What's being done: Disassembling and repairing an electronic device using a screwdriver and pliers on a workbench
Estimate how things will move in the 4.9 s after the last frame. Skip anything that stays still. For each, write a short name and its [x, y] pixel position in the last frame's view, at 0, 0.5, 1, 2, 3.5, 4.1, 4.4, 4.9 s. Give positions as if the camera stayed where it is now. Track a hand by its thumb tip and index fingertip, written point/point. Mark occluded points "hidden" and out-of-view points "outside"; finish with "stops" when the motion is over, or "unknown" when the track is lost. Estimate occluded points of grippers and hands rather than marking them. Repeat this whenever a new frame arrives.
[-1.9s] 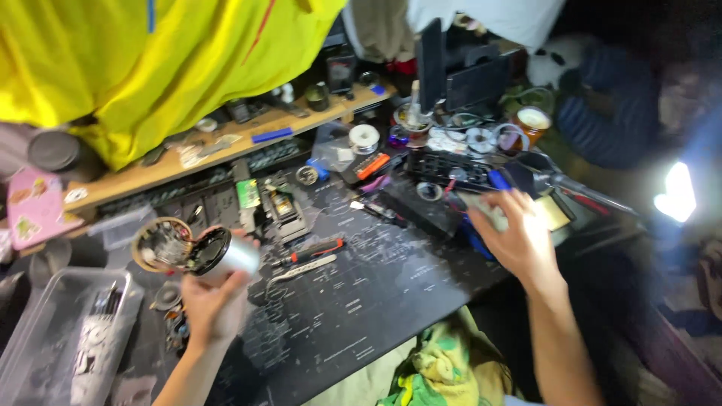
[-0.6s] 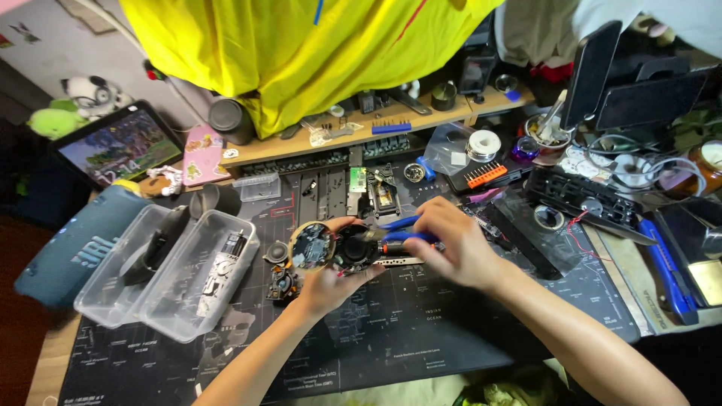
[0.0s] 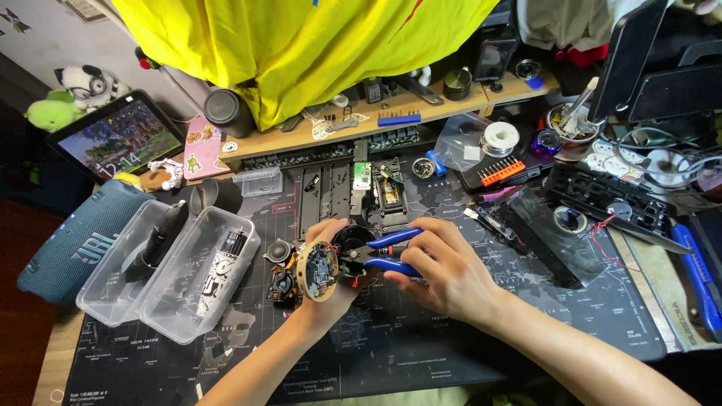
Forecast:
opened cylindrical speaker with attached round circuit board: [349, 250] [352, 248] [346, 245] [346, 246] [395, 295] [391, 299] [384, 294] [366, 269]
blue-handled cutting pliers: [384, 251] [385, 254] [393, 246] [430, 218] [447, 212] [436, 213] [455, 195] hidden
left hand: [380, 264]/[344, 221] [380, 264]/[346, 219] [390, 263]/[362, 234] [385, 268]/[354, 225] [404, 341]/[406, 270] [396, 340]/[406, 270] [387, 337]/[398, 262] [374, 310]/[377, 243]
right hand: [386, 271]/[404, 262] [387, 272]/[402, 264] [399, 266]/[409, 255] [428, 226]/[445, 220] [444, 214]/[464, 211] [431, 221]/[448, 213] [447, 201]/[468, 203] [420, 259]/[422, 237]

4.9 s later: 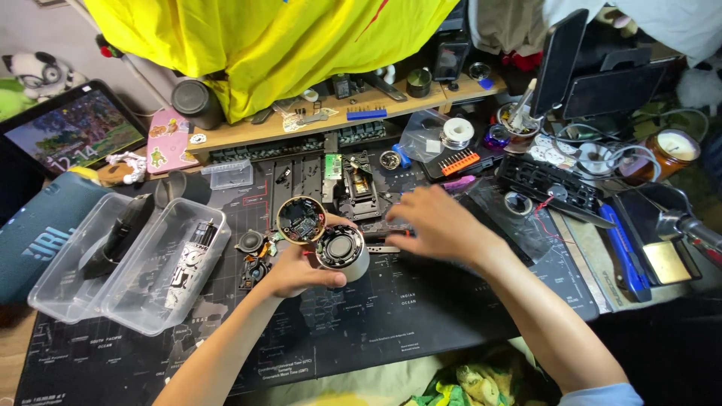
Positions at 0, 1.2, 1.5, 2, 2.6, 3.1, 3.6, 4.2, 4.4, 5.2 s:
opened cylindrical speaker with attached round circuit board: [341, 250] [355, 261] [356, 261] [361, 263] [350, 259] [342, 249] stops
orange and black screwdriver: [381, 235] [397, 212] [396, 215] [389, 227] [394, 220] [391, 217] stops
left hand: [349, 288]/[350, 227] [367, 297]/[366, 238] [368, 299]/[367, 243] [370, 302]/[369, 241] [363, 293]/[364, 244] [350, 283]/[348, 250] [355, 285]/[358, 233] [354, 281]/[356, 237] [355, 283]/[353, 247] [362, 284]/[349, 255]
right hand: [390, 242]/[392, 222] [396, 211]/[394, 183] [392, 216]/[393, 189] [380, 231]/[377, 213] [394, 212]/[392, 199] [400, 195]/[394, 193] [400, 197]/[392, 194] [400, 196]/[391, 195] [401, 195]/[391, 198] [396, 197]/[388, 192]

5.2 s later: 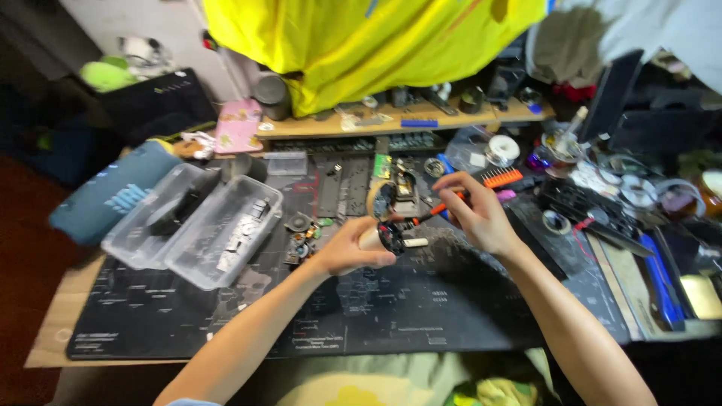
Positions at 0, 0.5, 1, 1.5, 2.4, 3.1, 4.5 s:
orange and black screwdriver: [434, 211] [441, 214] [462, 200] stops
left hand: [402, 270]/[391, 244] [401, 268]/[393, 242] [395, 270]/[398, 237] [393, 270]/[397, 239] [393, 270]/[398, 235] stops

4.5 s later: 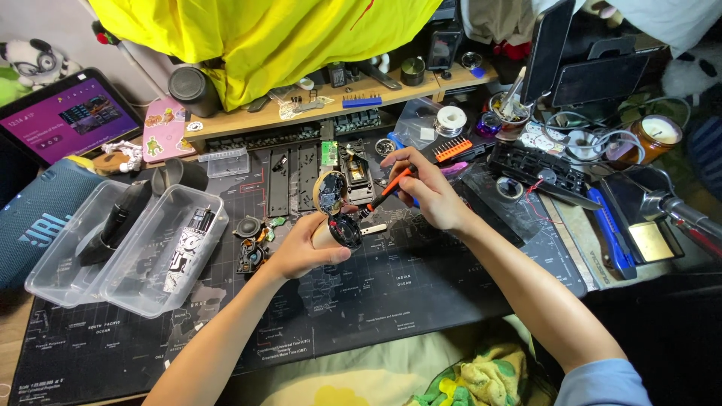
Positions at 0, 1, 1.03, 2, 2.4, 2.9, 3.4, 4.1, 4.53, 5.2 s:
opened cylindrical speaker with attached round circuit board: [338, 231] [339, 231] [339, 231] [340, 230] [331, 224] [325, 219] [328, 222] [334, 230] [335, 231] [341, 238]
blue-handled cutting pliers: [412, 197] [412, 197] [412, 197] [412, 197] [412, 197] [402, 189] [382, 199] [358, 226] [359, 222] [385, 199]
orange and black screwdriver: [386, 193] [385, 194] [385, 194] [419, 159] [410, 192] [399, 229] stops
left hand: [351, 262]/[353, 221] [352, 262]/[355, 220] [352, 262]/[355, 220] [353, 261]/[355, 218] [354, 257]/[344, 202] [355, 249]/[330, 198] [354, 244]/[326, 199] [349, 234]/[333, 207] [351, 236]/[334, 211] [361, 262]/[346, 212]
right hand: [401, 178]/[385, 164] [398, 171]/[387, 168] [397, 172]/[387, 168] [435, 141]/[430, 133] [391, 171]/[404, 192] [401, 201]/[400, 176] [381, 211]/[365, 185] [351, 235]/[380, 234] [354, 230]/[380, 230] [376, 206]/[401, 209]

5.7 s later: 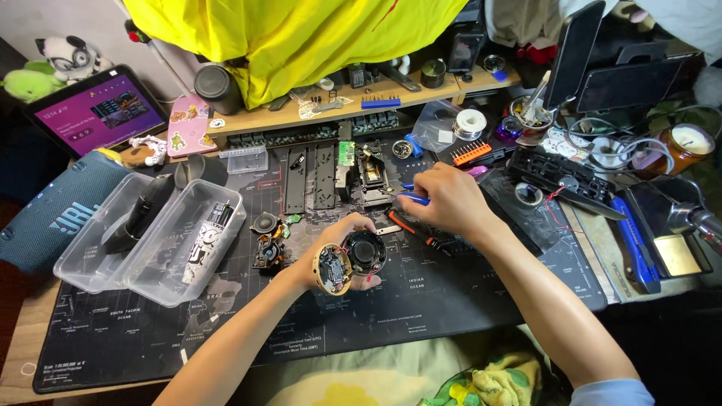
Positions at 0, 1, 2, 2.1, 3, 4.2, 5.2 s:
blue-handled cutting pliers: [414, 195] [415, 191] [441, 190] stops
orange and black screwdriver: [414, 230] [414, 230] [406, 192] [405, 195] [401, 213] stops
left hand: [376, 281]/[373, 230] [372, 265]/[365, 220] [375, 270]/[368, 219] stops
right hand: [403, 198]/[430, 199] [400, 196]/[422, 189] [410, 193]/[421, 153] [406, 196]/[416, 158] [398, 212]/[406, 187] [417, 206]/[400, 194] [409, 212]/[394, 199]

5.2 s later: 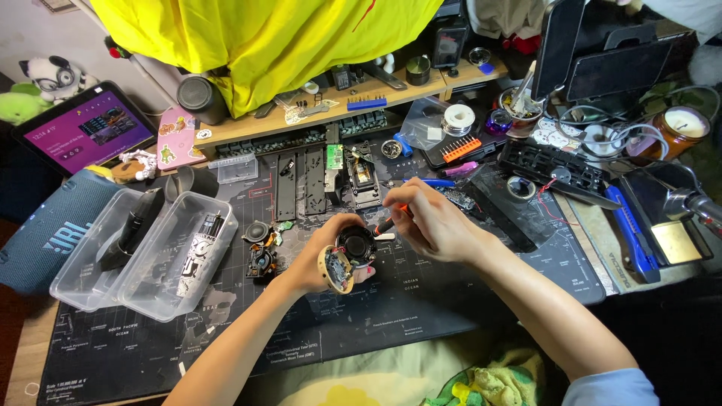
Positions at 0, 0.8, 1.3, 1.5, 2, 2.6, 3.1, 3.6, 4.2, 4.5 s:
right hand: [397, 212]/[380, 200] [393, 213]/[378, 198] [393, 209]/[389, 192] [397, 197]/[394, 186] [384, 216]/[385, 197] [390, 216]/[387, 205] [383, 220]/[377, 211] [389, 218]/[379, 204] [396, 212]/[385, 198] [398, 211]/[382, 198]

